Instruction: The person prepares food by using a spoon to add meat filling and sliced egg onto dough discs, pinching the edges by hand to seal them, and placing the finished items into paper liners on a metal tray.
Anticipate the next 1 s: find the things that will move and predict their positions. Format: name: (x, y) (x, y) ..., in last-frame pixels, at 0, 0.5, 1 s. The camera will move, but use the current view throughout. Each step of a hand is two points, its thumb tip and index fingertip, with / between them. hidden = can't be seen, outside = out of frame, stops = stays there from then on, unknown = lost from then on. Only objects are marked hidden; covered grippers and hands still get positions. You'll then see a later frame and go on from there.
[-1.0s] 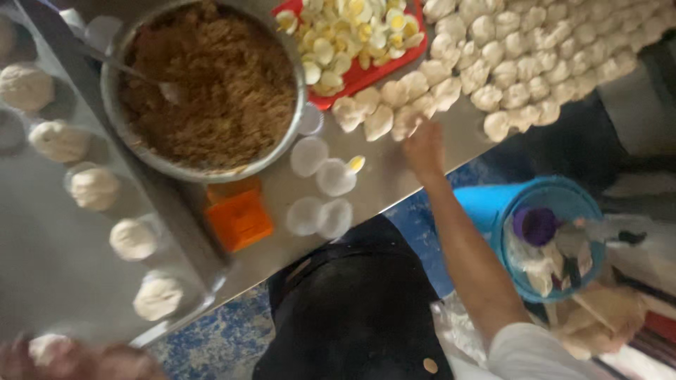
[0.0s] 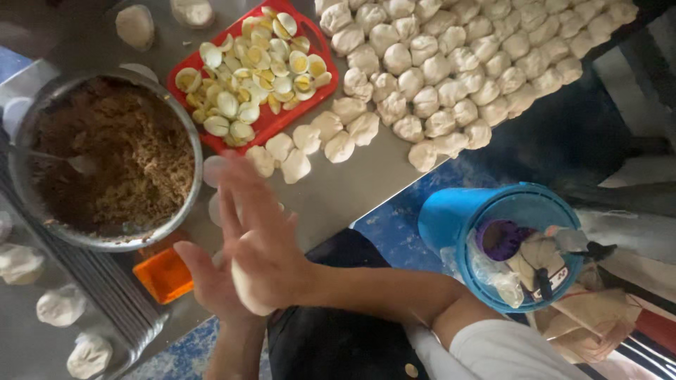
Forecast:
piece of white dough: (245, 285) (213, 292) (194, 258)
left hand: (182, 236)/(229, 187) (143, 257)/(186, 221) (199, 263)/(212, 249)
right hand: (183, 248)/(208, 188) (226, 282)/(209, 251) (202, 255)/(191, 240)

